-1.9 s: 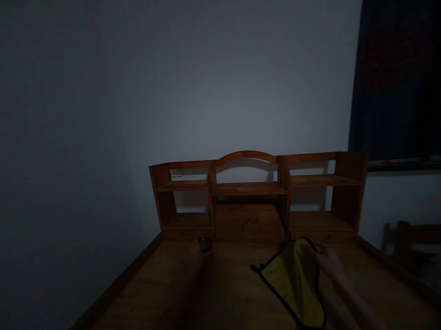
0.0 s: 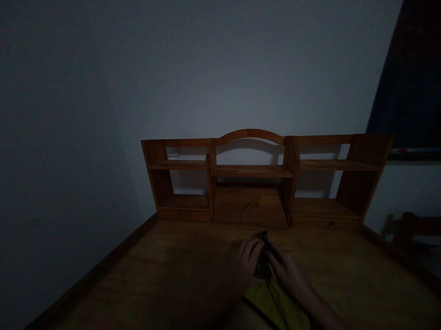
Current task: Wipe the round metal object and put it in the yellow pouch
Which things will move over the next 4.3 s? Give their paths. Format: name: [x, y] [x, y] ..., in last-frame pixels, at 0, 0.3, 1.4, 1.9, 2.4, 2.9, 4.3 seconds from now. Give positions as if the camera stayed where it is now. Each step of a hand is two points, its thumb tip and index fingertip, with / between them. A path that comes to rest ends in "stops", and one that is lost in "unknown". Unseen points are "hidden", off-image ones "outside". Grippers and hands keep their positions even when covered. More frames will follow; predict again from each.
small round shiny object: [262, 263] [262, 262] [253, 247] [257, 251] [262, 256] [261, 260] [255, 251]
left hand: [266, 285]/[264, 243] [267, 280]/[263, 240] [264, 263]/[248, 229] [261, 261]/[254, 232] [261, 267]/[268, 244] [267, 277]/[265, 241] [263, 265]/[251, 233]
right hand: [268, 253]/[261, 245] [270, 253]/[263, 247] [270, 248]/[261, 238] [264, 255]/[262, 238] [268, 251]/[262, 242] [271, 253]/[263, 246] [268, 247]/[263, 236]

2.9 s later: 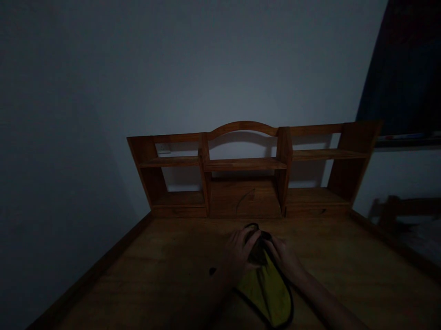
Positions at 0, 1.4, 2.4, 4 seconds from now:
small round shiny object: [256, 250] [251, 242] [252, 240] [257, 248]
yellow cloth with black trim: [266, 284] [268, 281] [263, 269] [265, 280]
left hand: [263, 266]/[260, 232] [259, 255]/[247, 226] [261, 257]/[247, 224] [265, 262]/[253, 230]
right hand: [267, 243]/[258, 237] [263, 238]/[258, 228] [268, 236]/[262, 227] [264, 239]/[259, 235]

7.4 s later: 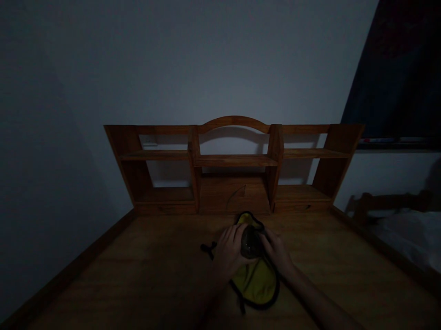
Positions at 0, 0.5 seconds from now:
small round shiny object: [251, 243] [242, 234]
left hand: [256, 256]/[248, 226] [253, 248]/[237, 219]

